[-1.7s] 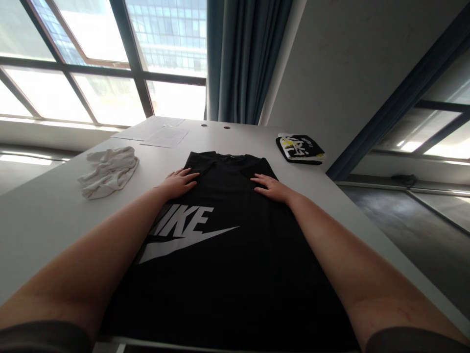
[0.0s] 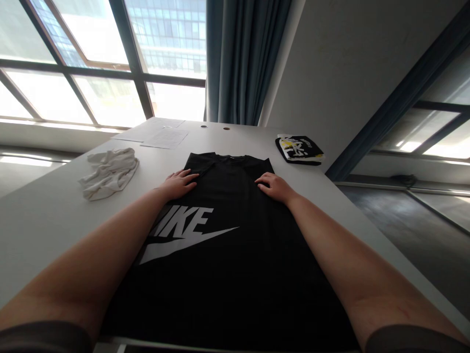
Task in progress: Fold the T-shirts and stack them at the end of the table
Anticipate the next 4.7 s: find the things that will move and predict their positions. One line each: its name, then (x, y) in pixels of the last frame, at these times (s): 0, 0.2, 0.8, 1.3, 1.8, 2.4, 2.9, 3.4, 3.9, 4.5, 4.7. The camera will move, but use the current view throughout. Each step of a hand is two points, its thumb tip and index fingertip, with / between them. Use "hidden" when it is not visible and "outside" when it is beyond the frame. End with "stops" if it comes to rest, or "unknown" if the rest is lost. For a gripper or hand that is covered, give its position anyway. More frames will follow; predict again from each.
black Nike T-shirt: (229, 240) (229, 240) (229, 240) (229, 238) (230, 235) (230, 237) (229, 235) (229, 233) (223, 238) (207, 240) (203, 239)
left hand: (196, 184)/(198, 175) (196, 183)/(198, 174) (197, 184)/(200, 176) (195, 181)/(195, 174) (196, 181)/(196, 173) (195, 181)/(196, 173) (195, 181)/(196, 172) (168, 209)/(167, 192) (123, 288)/(121, 296) (79, 316)/(85, 314) (64, 315)/(74, 313)
right hand: (259, 185)/(253, 183) (259, 184)/(256, 177) (257, 184)/(256, 177) (270, 169)/(267, 165) (264, 168)/(262, 163) (258, 174)/(258, 165) (245, 179)/(241, 170) (245, 183)/(239, 173) (200, 167)/(202, 166) (176, 165)/(176, 160) (180, 156)/(178, 158)

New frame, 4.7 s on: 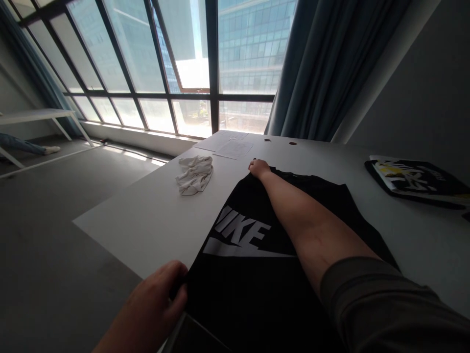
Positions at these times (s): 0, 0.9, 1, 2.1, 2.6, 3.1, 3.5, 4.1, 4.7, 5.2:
black Nike T-shirt: (275, 261) (305, 266) (304, 266) (312, 268) (310, 265) (316, 266) (310, 262) (283, 253) (303, 255) (306, 242)
left hand: (182, 287)/(185, 288) outside/(299, 332) (280, 336)/(294, 295) (258, 305)/(276, 282) outside outside outside outside outside (313, 319)/(315, 318)
right hand: (251, 168)/(248, 169) (289, 182)/(290, 179) (291, 183)/(294, 178) (341, 186)/(334, 186) (357, 193)/(346, 192) (357, 190)/(349, 190) (353, 180)/(343, 179) (295, 183)/(298, 177) (328, 200)/(317, 196) outside/(339, 313)

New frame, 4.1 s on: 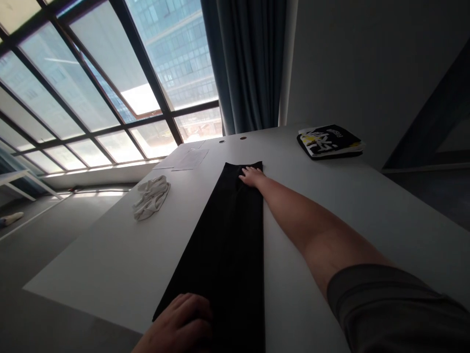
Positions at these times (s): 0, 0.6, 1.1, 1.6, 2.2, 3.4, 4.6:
black Nike T-shirt: (228, 242) (234, 239) (229, 232) (233, 226) (238, 225) (233, 240) (242, 234)
left hand: (211, 343)/(211, 341) (230, 311)/(233, 316) (218, 289)/(219, 288) (216, 288)/(214, 286) (214, 277)/(211, 275) (184, 280)/(203, 261) (209, 251)/(204, 256)
right hand: (238, 176)/(241, 169) (249, 184)/(242, 184) (259, 322)/(230, 277) (255, 288)/(235, 268) (251, 277)/(237, 266) (264, 308)/(245, 304) (276, 252)/(282, 251)

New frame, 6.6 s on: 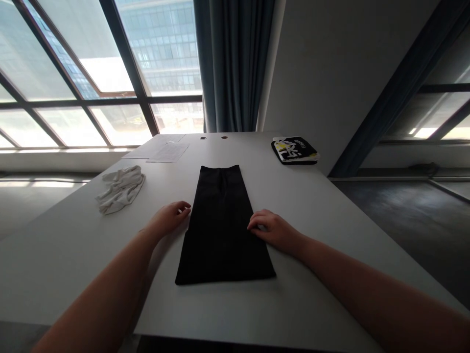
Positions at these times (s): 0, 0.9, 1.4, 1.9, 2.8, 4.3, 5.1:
black Nike T-shirt: (222, 226) (222, 225) (222, 226) (225, 264) (226, 245) (226, 265) (228, 266)
left hand: (189, 209)/(190, 208) (195, 202)/(197, 195) (200, 211)/(203, 199) (195, 203)/(199, 198) (209, 175)/(208, 168) (194, 207)/(195, 208) (197, 221)/(198, 219)
right hand: (252, 230)/(249, 232) (253, 221)/(247, 217) (253, 225)/(245, 216) (251, 216)/(251, 222) (240, 179)/(235, 167) (254, 213)/(248, 217) (251, 211)/(248, 212)

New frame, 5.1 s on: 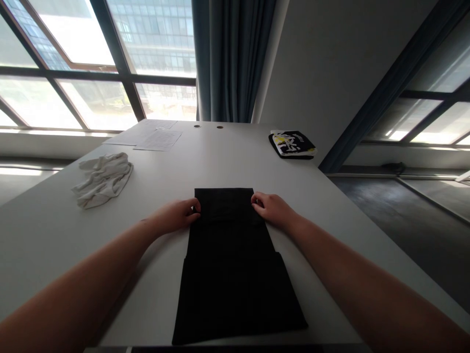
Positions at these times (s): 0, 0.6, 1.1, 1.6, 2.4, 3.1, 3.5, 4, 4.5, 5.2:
black Nike T-shirt: (232, 263) (232, 263) (228, 235) (227, 224) (223, 190) (220, 207) (224, 224) (221, 226) (223, 231) (228, 237)
left hand: (198, 216)/(198, 214) (200, 228)/(193, 224) (197, 210)/(196, 207) (213, 284)/(213, 259) (187, 211)/(198, 205) (188, 196)/(185, 202) (194, 208)/(196, 206) (193, 202)/(194, 201) (200, 207)/(203, 201) (225, 235)/(226, 211)
right hand: (255, 206)/(252, 206) (245, 223)/(251, 222) (246, 204)/(247, 206) (238, 262)/(254, 257) (253, 216)/(241, 211) (251, 202)/(246, 208) (251, 198)/(248, 204) (248, 202)/(247, 205) (249, 204)/(245, 202) (234, 219)/(230, 203)

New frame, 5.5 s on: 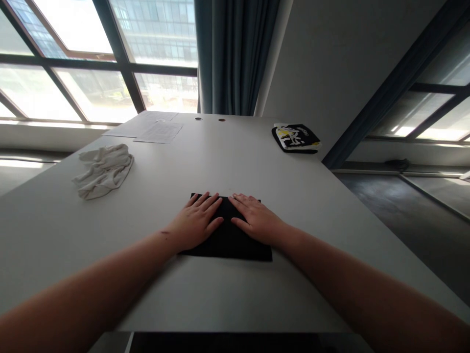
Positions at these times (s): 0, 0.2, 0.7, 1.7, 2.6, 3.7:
black Nike T-shirt: (227, 227) (227, 229) (222, 245) (213, 251) (212, 241) (210, 242)
left hand: (222, 219)/(224, 200) (220, 219)/(222, 200) (225, 220)/(228, 205) (220, 212)/(214, 216) (213, 202)/(209, 207) (207, 198)/(202, 207)
right hand: (231, 219)/(228, 199) (238, 210)/(236, 198) (235, 223)/(241, 219) (239, 205)/(237, 198) (235, 225)/(224, 216) (236, 229)/(223, 215)

